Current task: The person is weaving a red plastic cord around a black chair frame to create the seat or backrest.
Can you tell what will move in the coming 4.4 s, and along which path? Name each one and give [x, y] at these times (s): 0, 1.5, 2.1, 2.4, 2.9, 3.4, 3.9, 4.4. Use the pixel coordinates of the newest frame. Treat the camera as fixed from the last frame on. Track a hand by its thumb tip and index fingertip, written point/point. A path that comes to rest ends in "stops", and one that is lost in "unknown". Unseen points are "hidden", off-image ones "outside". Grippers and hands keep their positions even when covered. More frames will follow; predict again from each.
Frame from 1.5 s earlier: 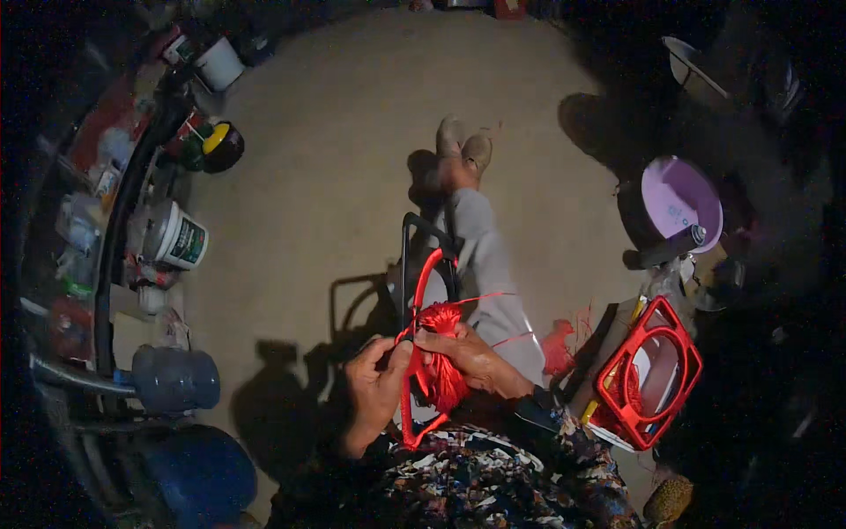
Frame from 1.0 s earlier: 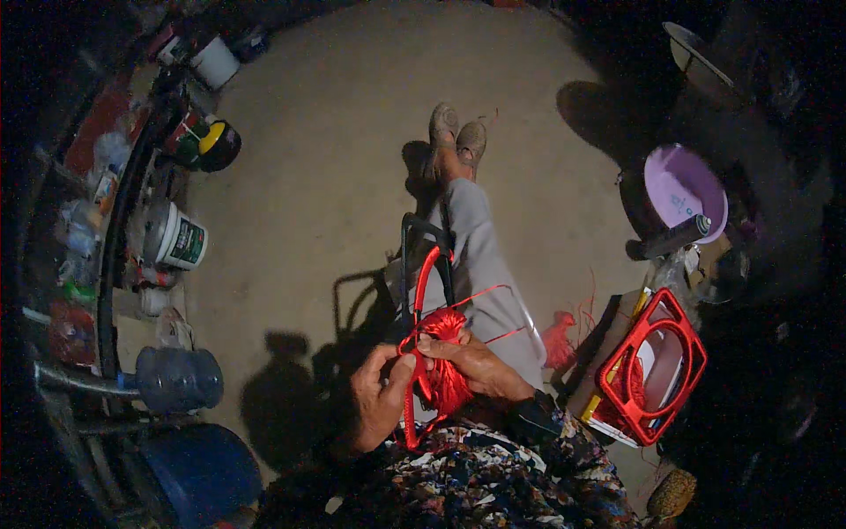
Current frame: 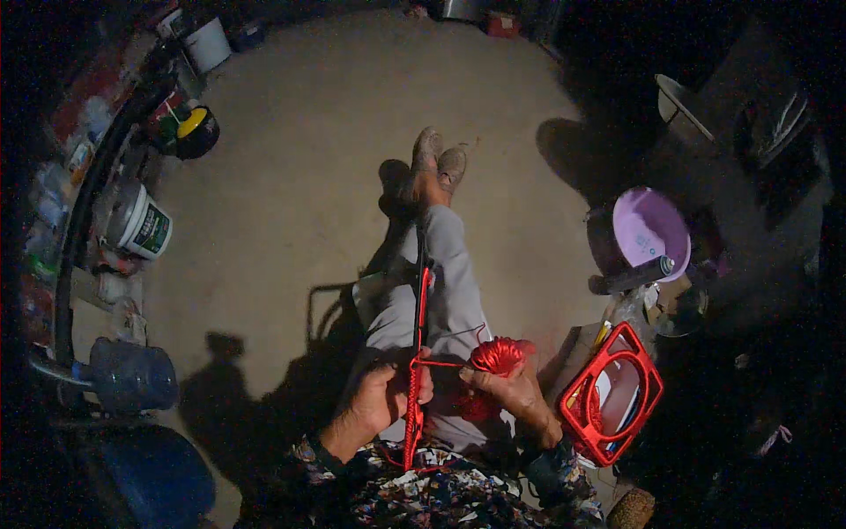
black square frame partly wrapped in red cord: [418, 350] [464, 353] [470, 359] stops
large bundle of red cord: [490, 374] [564, 385] [525, 414] [526, 427] [527, 432] [523, 441] [533, 411] [526, 417]
left hand: [398, 365]/[427, 357] [474, 365]/[490, 370] [485, 376]/[493, 377] [484, 403]/[496, 398] [474, 404]/[498, 400] [489, 401]/[498, 398] [492, 389]/[497, 388] [472, 381]/[486, 387]
right hand: [466, 373]/[475, 374] [552, 377]/[558, 373] [508, 424]/[515, 400] [504, 440]/[511, 420] [505, 434]/[519, 421] [495, 452]/[516, 426] [539, 408]/[539, 407] [505, 436]/[511, 400]

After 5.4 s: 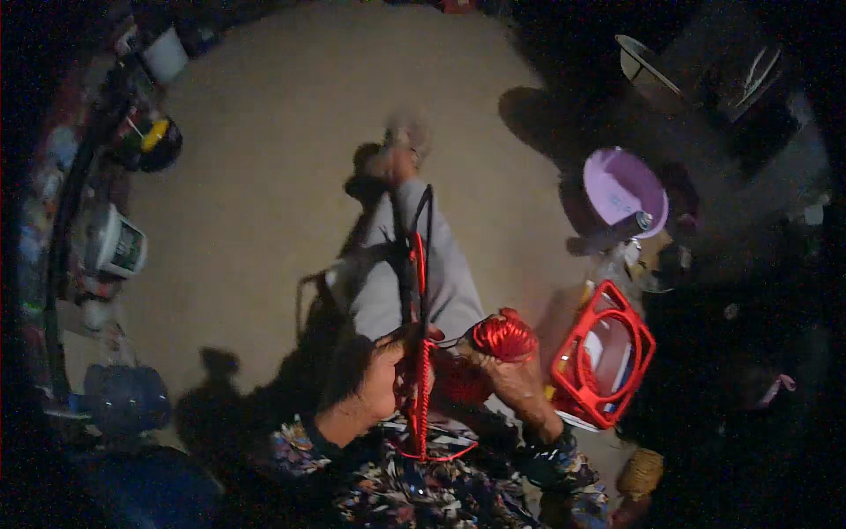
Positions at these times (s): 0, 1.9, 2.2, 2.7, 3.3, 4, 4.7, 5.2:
black square frame partly wrapped in red cord: [419, 328] [341, 315] stops
large bundle of red cord: [489, 352] [360, 296] [338, 302] [322, 300] [319, 307] [325, 307] [333, 312] [320, 316]
left hand: [413, 344]/[434, 341] [298, 325]/[310, 328] [304, 329]/[314, 314] [253, 338]/[264, 324] [258, 335]/[262, 327] [262, 340]/[266, 330] [268, 336]/[272, 338] [265, 324]/[274, 325]
right hand: [466, 346]/[471, 347] [326, 285]/[336, 296] [306, 285]/[309, 297] [295, 283]/[294, 291] [293, 290]/[294, 298] [302, 288]/[303, 300] [308, 300]/[306, 305] [288, 308]/[298, 313]

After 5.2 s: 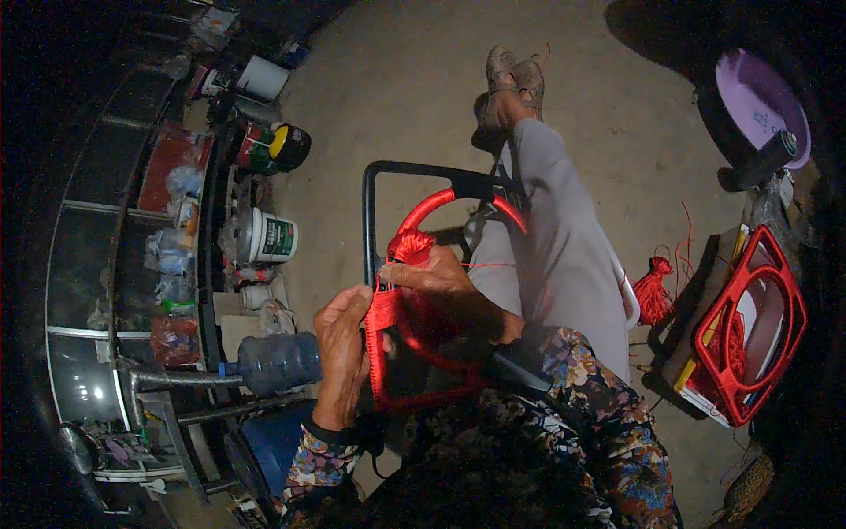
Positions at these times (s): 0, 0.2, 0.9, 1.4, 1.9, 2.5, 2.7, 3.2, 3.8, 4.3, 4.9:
black square frame partly wrapped in red cord: [440, 282] [438, 285] [435, 286] [437, 285] [469, 277] [540, 288] [561, 291] [564, 298] [569, 298] [567, 302] [576, 312]
large bundle of red cord: [420, 278] [418, 281] [417, 279] [423, 276] [517, 267] [666, 306] [693, 330] [653, 389] [645, 420] [632, 424] [633, 418]
left hand: [363, 290]/[376, 290] [365, 300]/[380, 305] [357, 302]/[373, 304] [346, 299]/[377, 306] [418, 293]/[430, 286] [562, 293]/[584, 303] [601, 295]/[616, 306] [591, 327]/[604, 334] [594, 349]/[604, 359] [593, 347]/[604, 369] [601, 352]/[612, 367]
right hand: [387, 273]/[399, 277] [385, 277]/[399, 278] [389, 271]/[399, 283] [393, 275]/[404, 282] [476, 263]/[482, 269] [649, 283]/[643, 293] [713, 318]/[681, 300] [628, 390]/[643, 369] [622, 405]/[636, 392] [612, 404]/[631, 390] [618, 398]/[632, 388]

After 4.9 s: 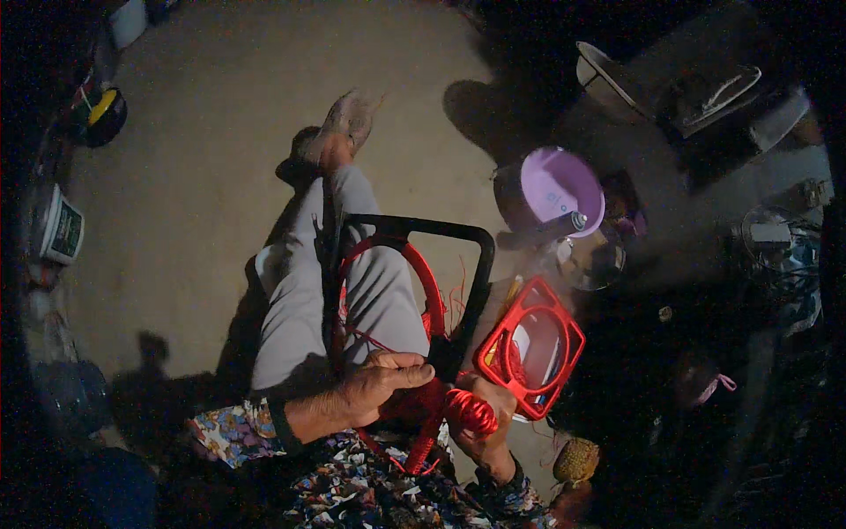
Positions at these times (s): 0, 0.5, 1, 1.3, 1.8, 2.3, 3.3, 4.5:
black square frame partly wrapped in red cord: [400, 337] [399, 332] [394, 331] [396, 328] [388, 328] [386, 330] [383, 328] [377, 327]
large bundle of red cord: [467, 411] [470, 401] [481, 404] [519, 371] [495, 369] [487, 356] [465, 366] [471, 373]
left hand: [430, 367]/[438, 377] [425, 359]/[431, 370] [411, 357]/[420, 365] [410, 356]/[417, 366] [398, 355]/[404, 372] [384, 361]/[390, 371] [383, 353]/[394, 370] [380, 359]/[384, 365]
right hand: [449, 400]/[459, 390] [447, 396]/[448, 374] [463, 398]/[464, 400] [498, 362]/[499, 360] [482, 352]/[478, 355] [485, 331]/[475, 344] [436, 368]/[446, 375] [443, 375]/[441, 375]

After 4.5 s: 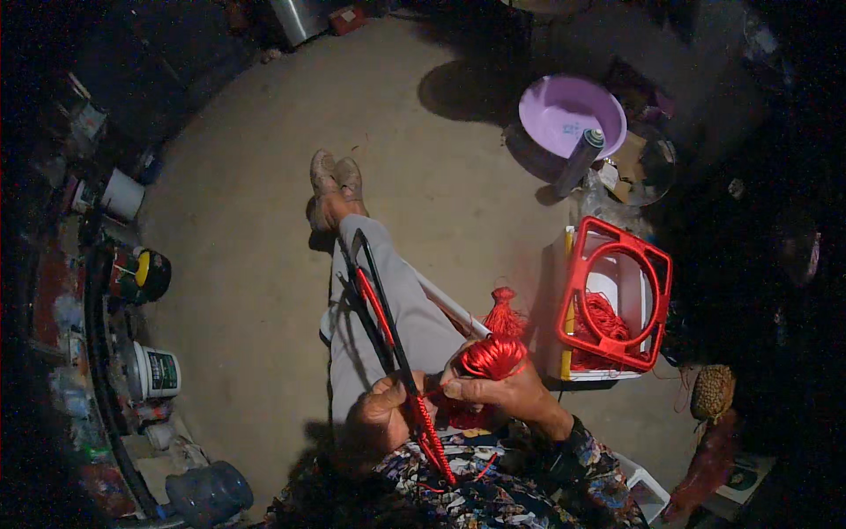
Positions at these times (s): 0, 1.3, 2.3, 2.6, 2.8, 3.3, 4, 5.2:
black square frame partly wrapped in red cord: [391, 357] [408, 350] [407, 345] [414, 341] [410, 342] [405, 344] [403, 347] [398, 353]
large bundle of red cord: [484, 376] [489, 385] [424, 294] [417, 278] [408, 285] [379, 324] [416, 298] [437, 345]
left hand: [401, 385]/[413, 389] [426, 368]/[442, 369] [418, 351]/[427, 343] [403, 349]/[432, 336] [396, 347]/[425, 334] [423, 358]/[433, 339] [423, 366]/[429, 348] [406, 369]/[425, 356]
right hand: [446, 388]/[454, 387] [500, 374]/[483, 375] [398, 328]/[350, 304] [401, 345]/[395, 319] [394, 356]/[380, 328] [453, 337]/[443, 311] [457, 339]/[448, 318] [426, 342]/[420, 320]

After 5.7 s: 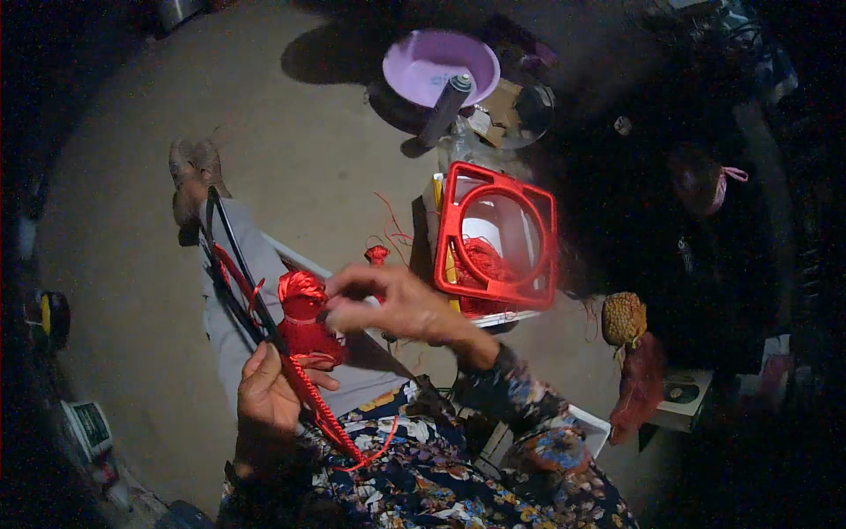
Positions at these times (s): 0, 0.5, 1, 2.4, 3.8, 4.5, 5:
large bundle of red cord: [307, 317] [456, 238] [653, 223] [475, 374] [532, 305] [366, 358] [360, 369]
left hand: [266, 345]/[298, 333] [245, 343]/[266, 327] [255, 348]/[273, 341] [277, 337]/[308, 320] [295, 365]/[310, 368] [303, 357]/[320, 342] [298, 359]/[315, 342]
right hand: [335, 321]/[331, 305] [487, 205]/[447, 212] [693, 200]/[682, 204] [395, 395]/[381, 367] [510, 267]/[512, 266] [339, 374]/[339, 339] [338, 385]/[335, 361]

